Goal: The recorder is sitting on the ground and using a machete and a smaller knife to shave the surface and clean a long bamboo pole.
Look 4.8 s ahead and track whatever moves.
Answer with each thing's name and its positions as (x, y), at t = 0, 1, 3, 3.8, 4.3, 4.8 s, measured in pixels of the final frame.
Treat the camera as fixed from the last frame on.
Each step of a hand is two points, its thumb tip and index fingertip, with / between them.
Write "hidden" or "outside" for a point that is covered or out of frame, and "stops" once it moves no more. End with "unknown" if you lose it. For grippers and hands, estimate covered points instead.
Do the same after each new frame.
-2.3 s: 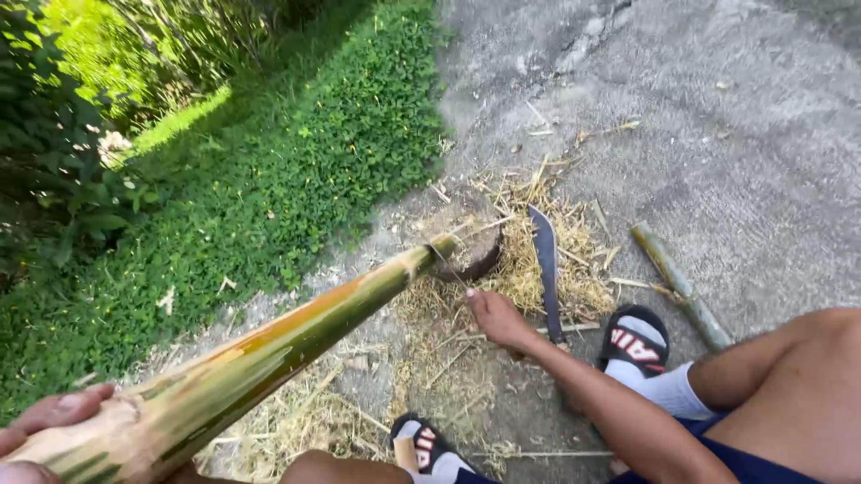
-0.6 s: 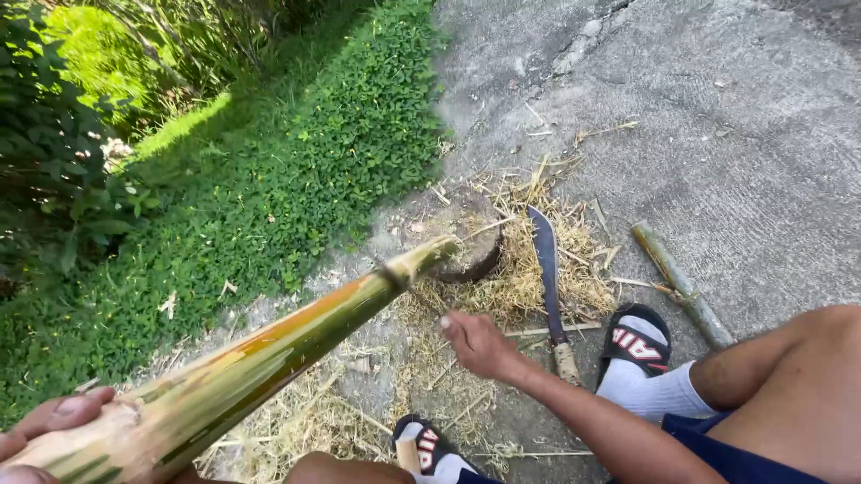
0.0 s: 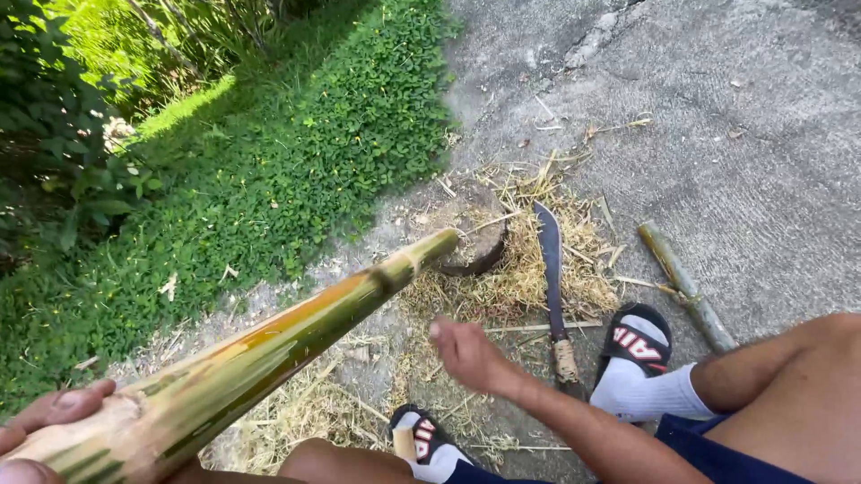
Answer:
small narrow-bladed knife: (400, 298) (391, 301) (401, 298) (481, 266) (443, 264) (391, 294)
left hand: (62, 442)/(67, 430) (26, 476)/(29, 429) (125, 406)/(150, 395) outside/(18, 442) outside/(62, 406) (75, 443)/(88, 419)
right hand: (440, 318)/(451, 347) (437, 339)/(446, 361) (437, 319)/(449, 342) (498, 314)/(503, 298) (474, 329)/(477, 316) (439, 348)/(438, 330)

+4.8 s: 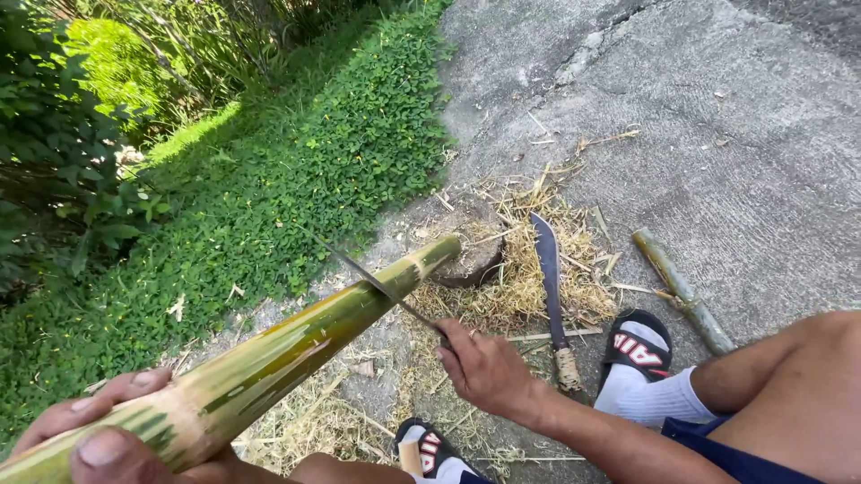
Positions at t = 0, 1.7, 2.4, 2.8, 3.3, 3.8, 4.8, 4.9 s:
long green bamboo pole: (276, 358) (269, 344) (267, 345) (264, 347) (260, 343) (253, 344) (259, 347) (252, 351)
small narrow-bladed knife: (393, 296) (424, 279) (395, 295) (389, 300) (402, 290) (413, 266) (427, 278) (454, 271)
left hand: (89, 440)/(101, 417) (86, 419)/(78, 411) (70, 405)/(72, 401) (79, 403)/(70, 391) (80, 414)/(54, 408) (73, 406)/(46, 394) (90, 407)/(62, 394) (84, 410)/(59, 396)
right hand: (441, 349)/(439, 331) (455, 318)/(461, 313) (442, 336)/(437, 324) (430, 343)/(430, 327) (434, 329)/(437, 317) (446, 315)/(452, 313) (455, 315)/(461, 315) (473, 313)/(479, 317)

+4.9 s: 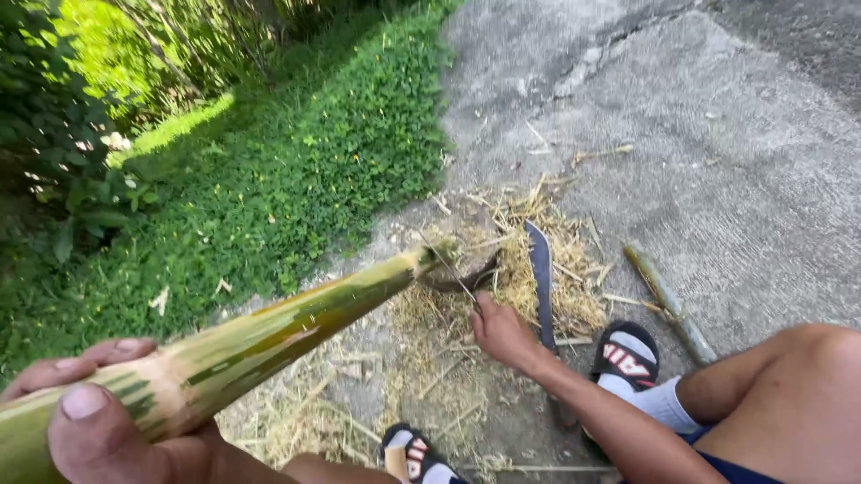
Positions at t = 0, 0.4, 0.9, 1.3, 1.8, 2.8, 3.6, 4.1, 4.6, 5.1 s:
small narrow-bladed knife: (452, 272) (373, 296) (368, 299) (362, 287) (388, 293) (449, 271) (420, 276) (426, 273) (451, 261) (354, 286)
left hand: (90, 394)/(62, 381) (87, 405)/(70, 390) (92, 393)/(71, 389) (103, 382)/(75, 379) (97, 368)/(86, 370) (86, 390)/(60, 384) (104, 387)/(76, 379) (101, 391)/(80, 387) (99, 382)/(64, 371) (77, 394)/(49, 391)
right hand: (469, 314)/(475, 317) (420, 344)/(420, 333) (418, 349)/(418, 331) (414, 341)/(416, 321) (427, 339)/(425, 326) (470, 310)/(475, 315) (447, 313)/(453, 314) (451, 311)/(456, 304) (468, 303)/(475, 306) (407, 342)/(410, 324)

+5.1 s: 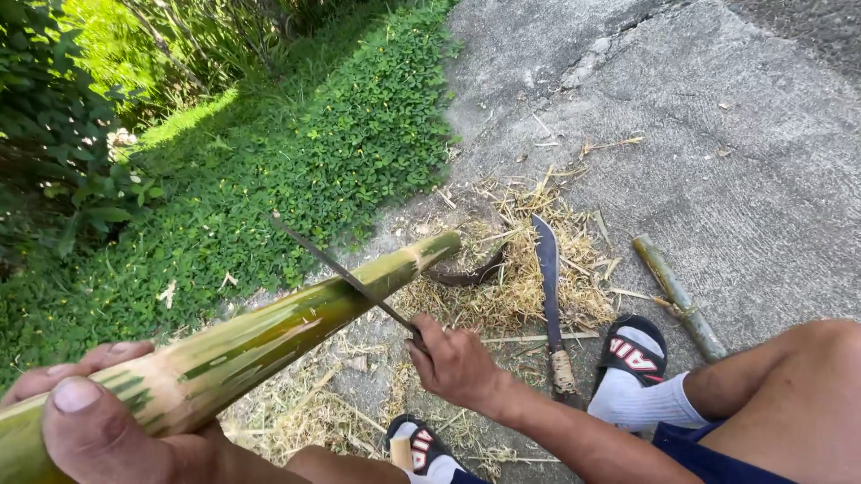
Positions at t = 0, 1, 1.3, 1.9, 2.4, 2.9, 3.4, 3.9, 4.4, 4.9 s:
long green bamboo pole: (262, 340) (255, 332) (253, 338) (252, 332) (254, 333) (255, 324) (270, 330) (267, 332) (268, 336) (257, 324)
small narrow-bladed knife: (359, 286) (347, 297) (357, 297) (414, 262) (389, 294) (408, 280) (390, 294) (367, 287) (359, 295) (399, 259)
left hand: (89, 394)/(63, 391) (97, 385)/(102, 374) (86, 394)/(120, 373) (64, 404)/(86, 375) (52, 425)/(96, 372) (68, 432)/(93, 373) (92, 410)/(89, 372) (90, 386)/(52, 372) (96, 383)/(71, 368) (85, 391)/(87, 357)
right hand: (412, 342)/(416, 324) (417, 339)/(420, 327) (421, 334)/(420, 322) (443, 316)/(447, 307) (436, 329)/(436, 320) (446, 315)/(450, 312) (428, 338)/(426, 325) (415, 338)/(418, 328) (424, 327)/(429, 326) (435, 313)/(442, 312)

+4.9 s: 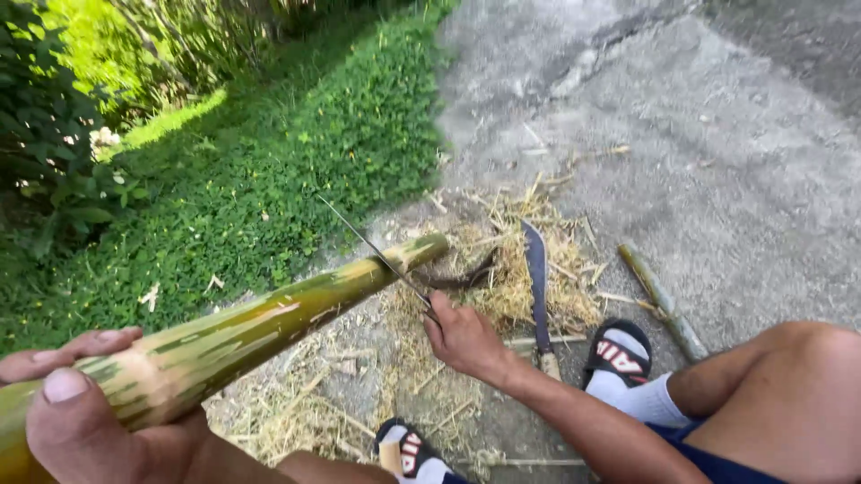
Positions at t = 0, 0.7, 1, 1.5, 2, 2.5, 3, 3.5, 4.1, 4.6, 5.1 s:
long green bamboo pole: (249, 331) (246, 352) (252, 342) (249, 342) (241, 342) (250, 346) (248, 346) (243, 343) (236, 339) stops
small narrow-bladed knife: (390, 265) (435, 279) (390, 297) (417, 274) (411, 278) (376, 295) (345, 303) (385, 296) (386, 285) (385, 293) (420, 277)
left hand: (70, 402)/(71, 367) (67, 404)/(32, 383) (82, 411)/(56, 394) (89, 397)/(51, 388) (85, 403)/(34, 388) (87, 395)/(52, 391) (79, 407)/(46, 387) (55, 411)/(67, 385) (36, 395)/(41, 380) (56, 409)/(77, 387) (55, 403)/(46, 399)
right hand: (427, 319)/(433, 317) (454, 311)/(461, 306) (427, 331)/(431, 326) (441, 310)/(446, 307) (444, 320)/(447, 321) (427, 330)/(430, 325) (413, 348)/(416, 339) (414, 330)/(417, 329) (423, 323)/(427, 323) (428, 326)/(432, 325) (453, 308)/(458, 316)

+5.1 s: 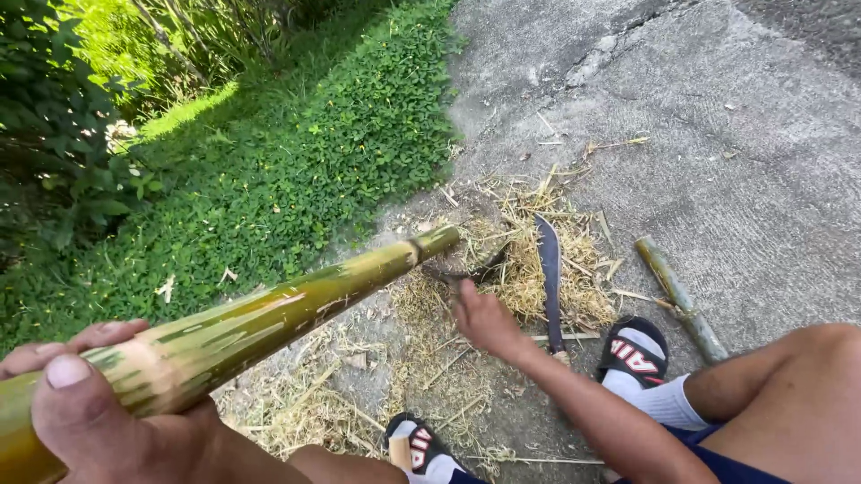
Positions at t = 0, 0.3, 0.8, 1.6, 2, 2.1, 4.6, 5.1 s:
long green bamboo pole: (250, 323) (246, 321) (258, 315) (241, 292) (255, 305) (254, 298) hidden hidden
small narrow-bladed knife: (430, 265) (419, 269) (361, 276) (405, 244) (438, 251) (437, 247) (418, 268) (412, 267)
left hand: (78, 371)/(69, 366) (74, 367)/(52, 352) (95, 355)/(72, 353) (51, 322)/outside (93, 316)/outside (88, 320)/outside unknown
right hand: (462, 297)/(467, 306) (446, 311)/(449, 308) (415, 330)/(417, 322) (430, 300)/(433, 299) (464, 292)/(468, 295) (465, 297)/(470, 300) (445, 304)/(455, 300) (446, 306)/(451, 302)

